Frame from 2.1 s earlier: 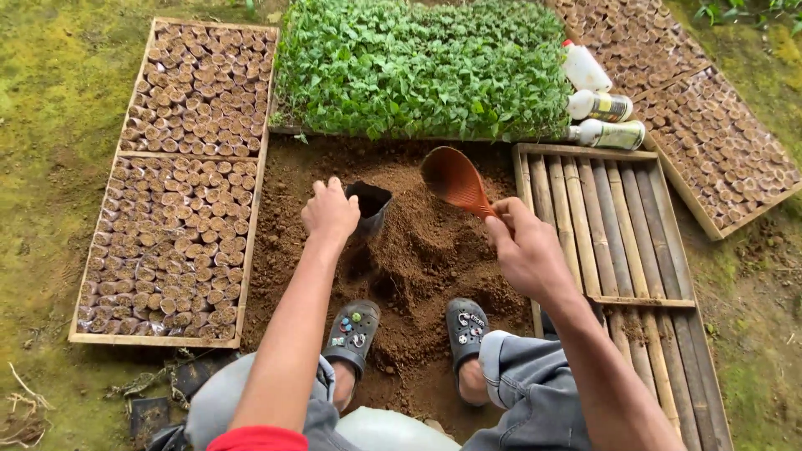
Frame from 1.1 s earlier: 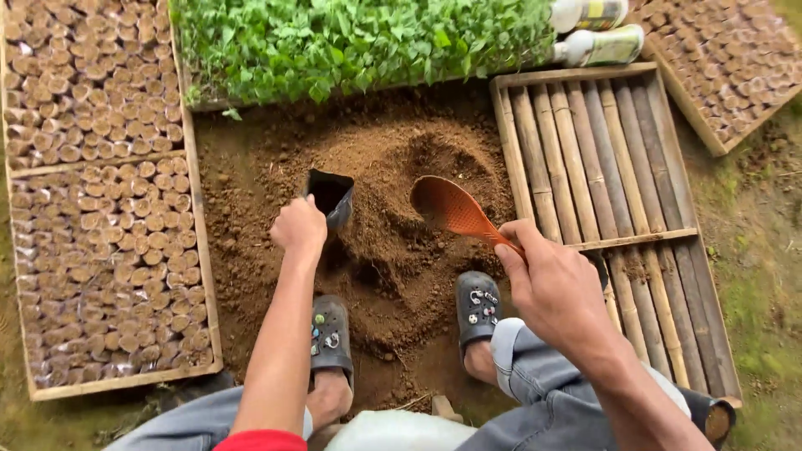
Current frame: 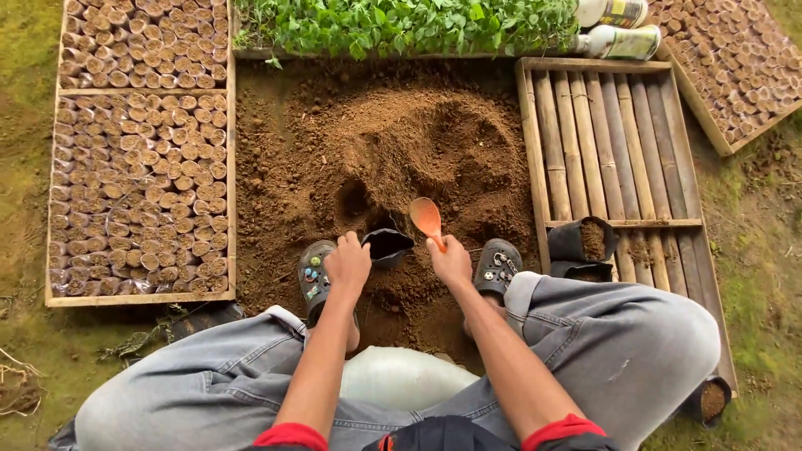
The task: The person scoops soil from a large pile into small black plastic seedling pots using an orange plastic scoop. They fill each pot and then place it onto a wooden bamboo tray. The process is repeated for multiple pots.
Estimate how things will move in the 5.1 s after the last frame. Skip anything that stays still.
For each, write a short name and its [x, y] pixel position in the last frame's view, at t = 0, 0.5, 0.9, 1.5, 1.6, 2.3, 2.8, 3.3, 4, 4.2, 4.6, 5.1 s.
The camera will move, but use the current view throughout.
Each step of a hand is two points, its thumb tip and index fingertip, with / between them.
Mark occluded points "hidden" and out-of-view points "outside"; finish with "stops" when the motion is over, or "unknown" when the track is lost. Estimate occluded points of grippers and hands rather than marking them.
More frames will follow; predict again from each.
orange plastic scoop: [429, 220] [447, 238] [428, 226] [423, 225] [418, 228] [441, 233] [423, 235] [415, 230] [439, 231] [436, 243] [417, 228] [414, 229]
left hand: [365, 244]/[350, 239] [397, 235]/[387, 231] [377, 195]/[366, 179] [378, 169]/[367, 152] [375, 170]/[366, 155] [353, 176]/[345, 158] [351, 176]/[343, 151] [359, 172]/[354, 139] [358, 175]/[353, 145] [356, 177]/[349, 147] [354, 177]/[347, 152] [362, 174]/[357, 147]
right hand: [429, 243]/[432, 249] [459, 255]/[454, 255] [438, 240]/[434, 241] [437, 237]/[433, 242] [429, 237]/[427, 244] [453, 244]/[454, 247] [430, 243]/[429, 245] [429, 238]/[426, 243] [450, 246]/[449, 247] [447, 254]/[446, 257] [426, 241]/[424, 243] [426, 237]/[425, 240]

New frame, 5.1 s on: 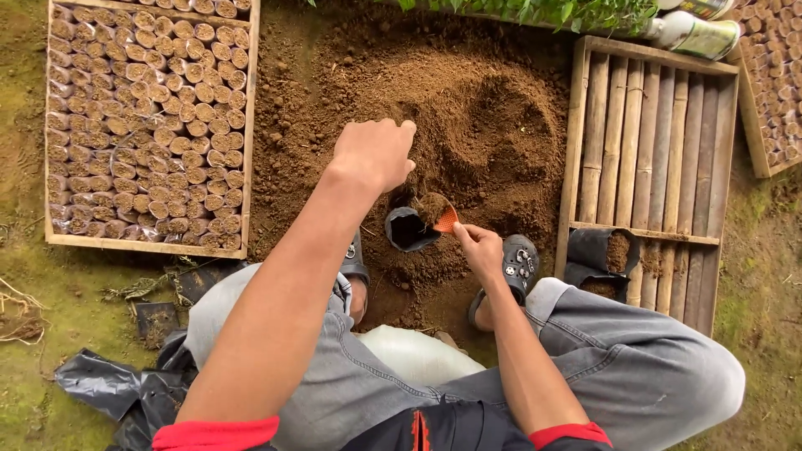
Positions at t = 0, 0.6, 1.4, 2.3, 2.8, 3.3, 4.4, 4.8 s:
orange plastic scoop: [442, 215] [459, 224] [442, 208] [455, 216] [428, 211] [431, 208] [430, 207] [432, 200]
left hand: [409, 164]/[406, 130] [406, 165]/[401, 129] [396, 163]/[391, 132] [402, 160]/[397, 126] [396, 164]/[390, 130] [398, 154]/[389, 122] [387, 157]/[378, 125] [385, 159]/[378, 129]
right hand: [455, 227]/[452, 228] [471, 238]/[469, 238] [449, 220]/[448, 220] [466, 234]/[465, 229] [430, 220]/[431, 218] [445, 221]/[439, 220] [439, 217]/[438, 216] [441, 211]/[442, 212]

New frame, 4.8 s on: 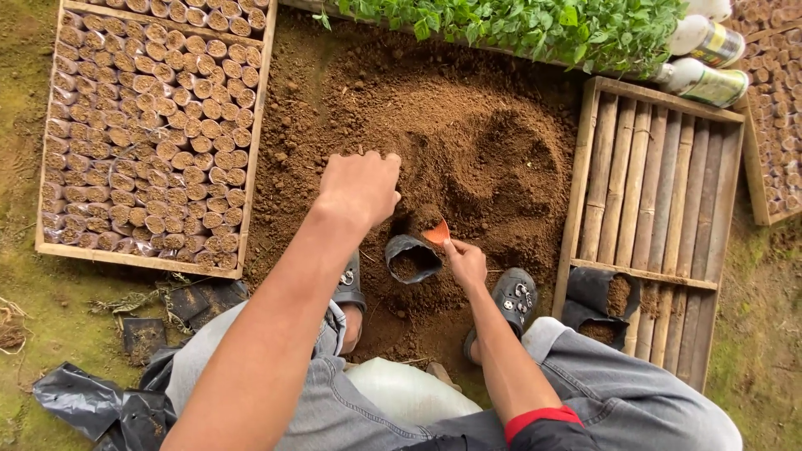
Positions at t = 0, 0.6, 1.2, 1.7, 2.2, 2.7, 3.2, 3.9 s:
orange plastic scoop: [435, 231] [431, 253] [465, 238] [449, 226] [440, 249] [468, 228] [446, 226] [437, 248]
right hand: [443, 243]/[444, 243] [451, 271]/[449, 260] [471, 256]/[471, 253] [456, 244]/[454, 242] [455, 265]/[453, 258] [474, 250]/[475, 246] [449, 238]/[440, 246] [449, 261]/[450, 266]

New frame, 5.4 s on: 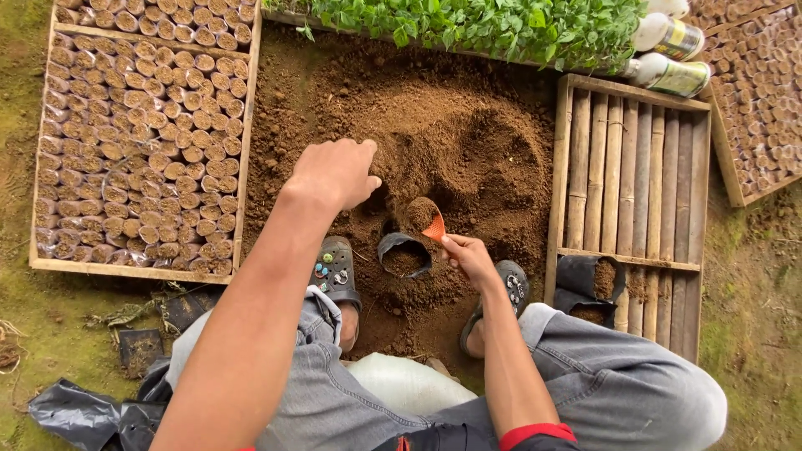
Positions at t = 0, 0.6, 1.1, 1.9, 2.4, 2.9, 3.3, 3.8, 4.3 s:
orange plastic scoop: [430, 222] [450, 217] [435, 232] [430, 232] [443, 214] [430, 221] [421, 221] [428, 241] [441, 227]
left hand: [375, 183]/[367, 156] [373, 185]/[365, 156] [382, 190]/[376, 159] [392, 194]/[385, 167] [395, 193]/[388, 166] [379, 185]/[370, 155] stops
right hand: [442, 238]/[439, 235] [459, 244]/[459, 233] [437, 247]/[438, 245] [447, 245]/[441, 243] [453, 235]/[456, 225] [435, 240]/[437, 237] [430, 235]/[429, 232] [446, 255]/[439, 245] [448, 245]/[449, 242]

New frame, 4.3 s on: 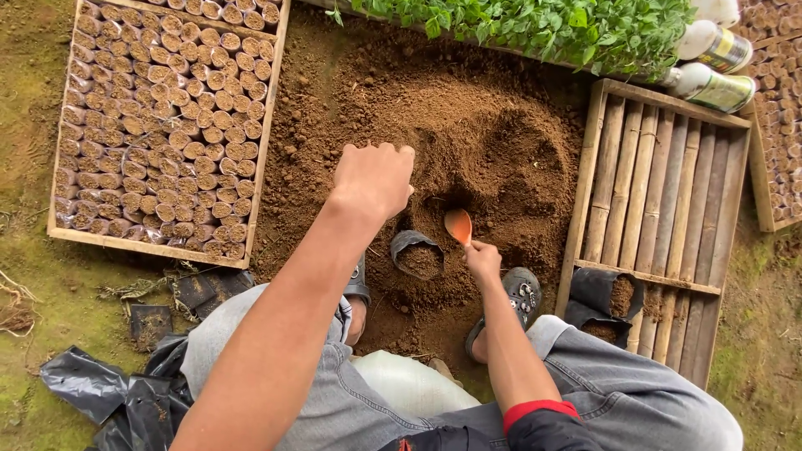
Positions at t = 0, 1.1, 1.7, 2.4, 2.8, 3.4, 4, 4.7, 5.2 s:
orange plastic scoop: [460, 228] [446, 248] [461, 232] [450, 237] [451, 240] [452, 240] [450, 242] [444, 243] [454, 242]
left hand: [405, 192]/[401, 158] [405, 204]/[400, 172] [410, 230]/[399, 211] [402, 255]/[397, 259] [409, 253]/[396, 260] [412, 257]/[397, 263] [411, 254]/[400, 260] [406, 259]/[402, 264] [409, 256]/[401, 268]
right hand: [466, 247]/[466, 243] [462, 264]/[460, 260] [444, 254]/[452, 259] [452, 258]/[448, 271] [444, 259]/[449, 273] [449, 259]/[452, 272] stops

